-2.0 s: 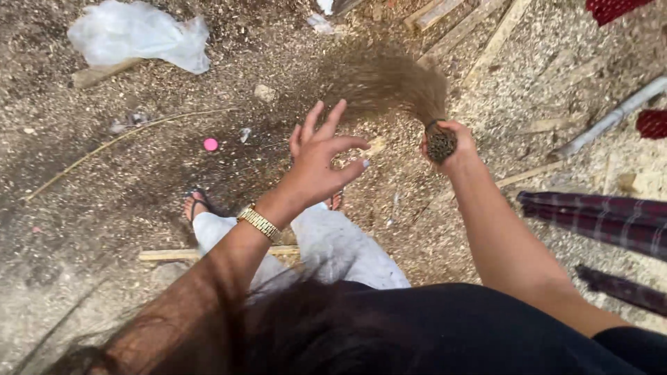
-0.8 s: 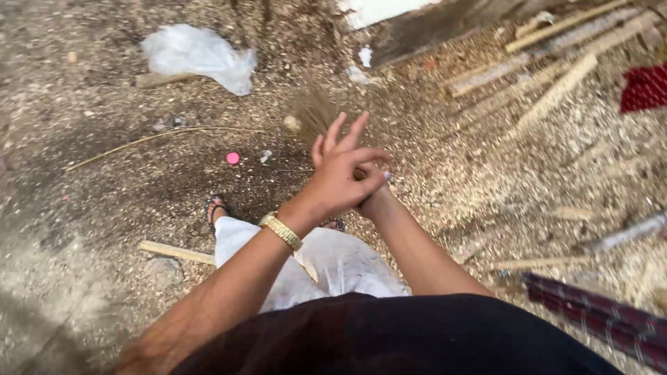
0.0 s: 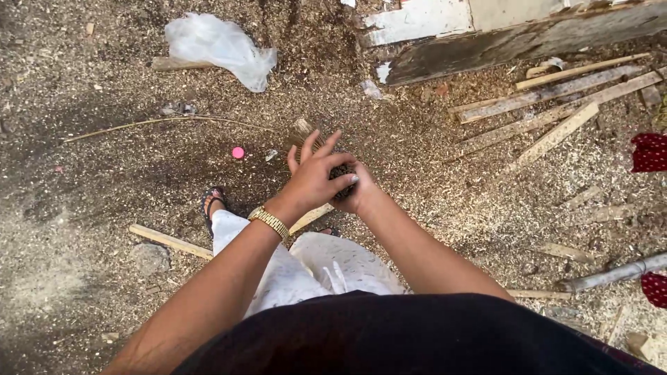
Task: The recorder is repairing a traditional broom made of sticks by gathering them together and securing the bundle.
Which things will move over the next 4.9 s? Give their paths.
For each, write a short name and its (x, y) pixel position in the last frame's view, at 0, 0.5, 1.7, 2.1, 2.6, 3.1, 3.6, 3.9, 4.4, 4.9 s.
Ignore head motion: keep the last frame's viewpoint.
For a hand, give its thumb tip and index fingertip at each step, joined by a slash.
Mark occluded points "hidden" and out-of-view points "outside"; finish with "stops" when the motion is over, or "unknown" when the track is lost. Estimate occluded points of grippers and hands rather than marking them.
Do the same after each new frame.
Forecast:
stick broom: (342, 179) (336, 177) (324, 172) (291, 114) (467, 143) (399, 211) (493, 212) (440, 243) (520, 203) (554, 131)
left hand: (354, 183)/(355, 167) (350, 182)/(343, 151) (343, 189)/(336, 164) (372, 180)/(368, 139) (370, 207)/(372, 180) (426, 230)/(432, 207) (435, 239)/(440, 216) (462, 249)/(473, 228) (493, 225)/(507, 212) (560, 113)/(573, 111)
right hand: (342, 158)/(320, 160) (341, 152)/(321, 166) (327, 152)/(298, 164) (346, 127)/(331, 129) (474, 149)/(466, 151) (418, 209)/(409, 208) (490, 229)/(482, 227) (457, 231)/(442, 231) (515, 217)/(505, 217) (569, 143)/(552, 147)

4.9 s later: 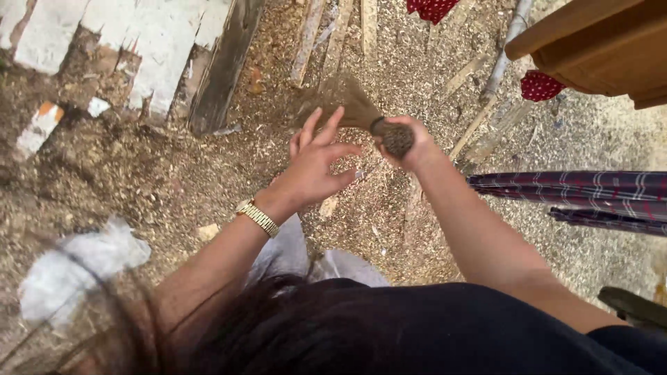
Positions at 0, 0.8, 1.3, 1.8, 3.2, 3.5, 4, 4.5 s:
stick broom: (367, 118) (368, 225) (324, 323) (384, 115) (327, 182) (399, 104) (413, 162) (405, 172)
left hand: (356, 179)/(362, 157) (382, 238)/(399, 233) (325, 261)/(347, 268) (356, 172)/(370, 182) (369, 164)/(381, 176) (375, 179)/(384, 192) (369, 186)/(376, 200) (373, 199)/(385, 223)
right hand: (386, 122)/(379, 127) (357, 250)/(350, 245) (322, 317)/(316, 311) (333, 170)/(330, 167) (339, 177)/(327, 175) (355, 142)/(345, 135) (385, 184)/(381, 170) (385, 214)/(399, 208)

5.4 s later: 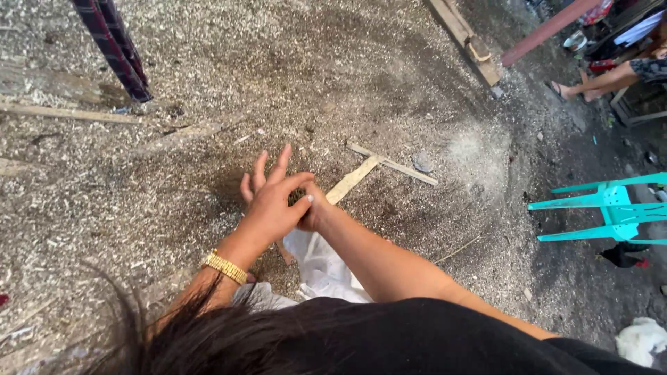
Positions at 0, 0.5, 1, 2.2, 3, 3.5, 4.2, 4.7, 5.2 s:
stick broom: (295, 196) (288, 201) (308, 231) (358, 173) (339, 215) (291, 192) (189, 193) (349, 145) (336, 122)
left hand: (310, 202)/(314, 181) (305, 208)/(307, 186) (323, 205)/(325, 184) (286, 207)/(285, 188) (290, 203)/(289, 185) (296, 201)/(295, 183) (284, 199)/(282, 182) (306, 160)/(301, 141) (357, 91)/(350, 70)
right hand: (297, 172)/(265, 180) (290, 170)/(262, 179) (310, 213)/(304, 230) (354, 173)/(352, 179) (328, 222)/(328, 227) (328, 210)/(320, 218) (268, 207)/(259, 215) (341, 140)/(339, 149) (362, 126)/(354, 136)

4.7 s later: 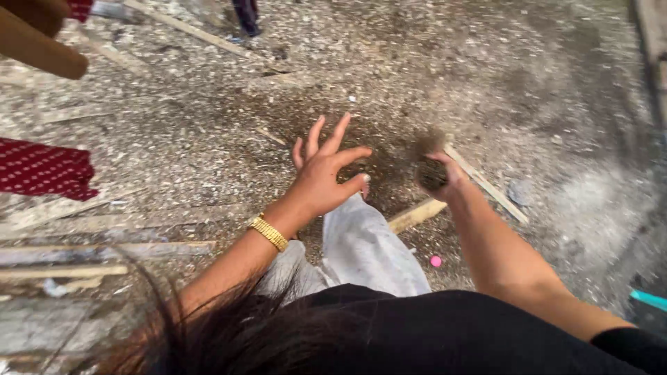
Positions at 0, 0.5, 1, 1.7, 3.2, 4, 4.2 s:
stick broom: (431, 161) (427, 133) (474, 130) (520, 158) (469, 95) (489, 70) (370, 51)
left hand: (365, 184)/(368, 160) (462, 120)/(467, 89) (492, 100)/(495, 72) (518, 112)/(525, 92) (483, 88)/(477, 68) (482, 88)/(476, 71) (473, 86)/(467, 68)
right hand: (424, 154)/(418, 162) (455, 151)/(442, 156) (485, 142)/(477, 151) (515, 161)/(509, 169) (460, 93)/(453, 102) (478, 76)/(473, 81) (387, 71)/(382, 81)

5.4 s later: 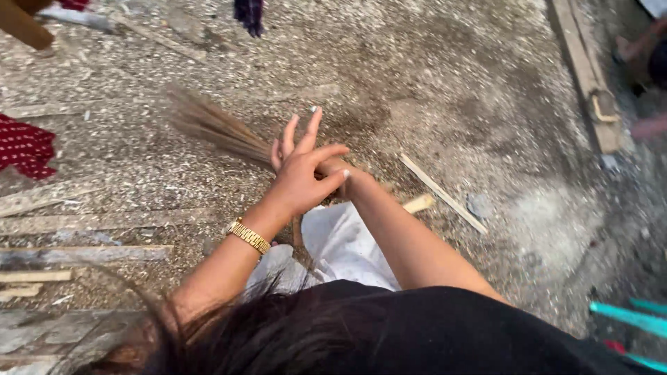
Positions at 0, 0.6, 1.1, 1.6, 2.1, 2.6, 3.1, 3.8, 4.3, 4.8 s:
stick broom: (245, 141) (369, 161) (481, 254) (530, 272) (539, 265) (523, 189) (544, 121) (550, 108) (550, 95) (548, 102)
thick pale wooden plank: (417, 204) (417, 204) (457, 213) (479, 223) (471, 224) (460, 225) hidden hidden hidden hidden
thin wooden slat: (444, 194) (444, 194) (444, 194) (444, 194) (444, 194) (444, 194) (444, 194) (444, 194) (444, 194) outside
left hand: (345, 179)/(346, 157) (431, 236)/(434, 216) (561, 281)/(560, 262) (629, 286)/(628, 266) (644, 275)/(644, 257) (602, 171)/(598, 156) (598, 120)/(596, 105) (596, 109)/(597, 94) (592, 95)/(595, 81) (594, 104)/(596, 93)
right hand: (299, 164)/(285, 161) (403, 211)/(394, 213) (485, 280)/(492, 278) (525, 272)/(519, 276) (545, 242)/(530, 246) (526, 165)/(515, 168) (541, 96)/(516, 94) (561, 74)/(541, 59) (563, 59)/(549, 42) (557, 73)/(545, 54)

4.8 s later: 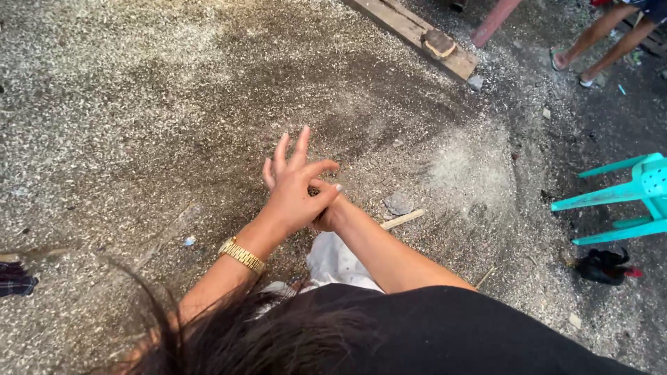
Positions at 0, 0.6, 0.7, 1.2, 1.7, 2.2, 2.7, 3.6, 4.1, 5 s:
stick broom: (314, 192) (314, 166) (331, 167) (396, 147) (429, 175) (460, 202) (489, 227) (498, 210) (397, 187) (463, 152)
thick pale wooden plank: hidden (425, 234) (434, 226) (465, 220) (490, 252) (515, 285) (540, 316) hidden hidden hidden
thin wooden slat: (398, 221) (422, 210) (428, 205) (468, 185) (459, 185) (499, 243) (543, 306) hidden hidden hidden
left hand: (338, 192)/(337, 173) (378, 199)/(378, 181) (402, 200)/(403, 182) (455, 188)/(453, 173) (466, 198)/(470, 185) (440, 195)/(438, 181) (485, 241)/(479, 225) (515, 240)/(503, 224) (493, 181)/(486, 168) (569, 144)/(563, 131)
right hand: (295, 168)/(278, 148) (354, 179)/(337, 169) (374, 183)/(356, 173) (407, 178)/(389, 173) (417, 193)/(398, 192) (394, 186)/(373, 187) (484, 235)/(479, 240) (492, 214)/(490, 220) (466, 203)/(459, 214) (510, 159)/(500, 173)

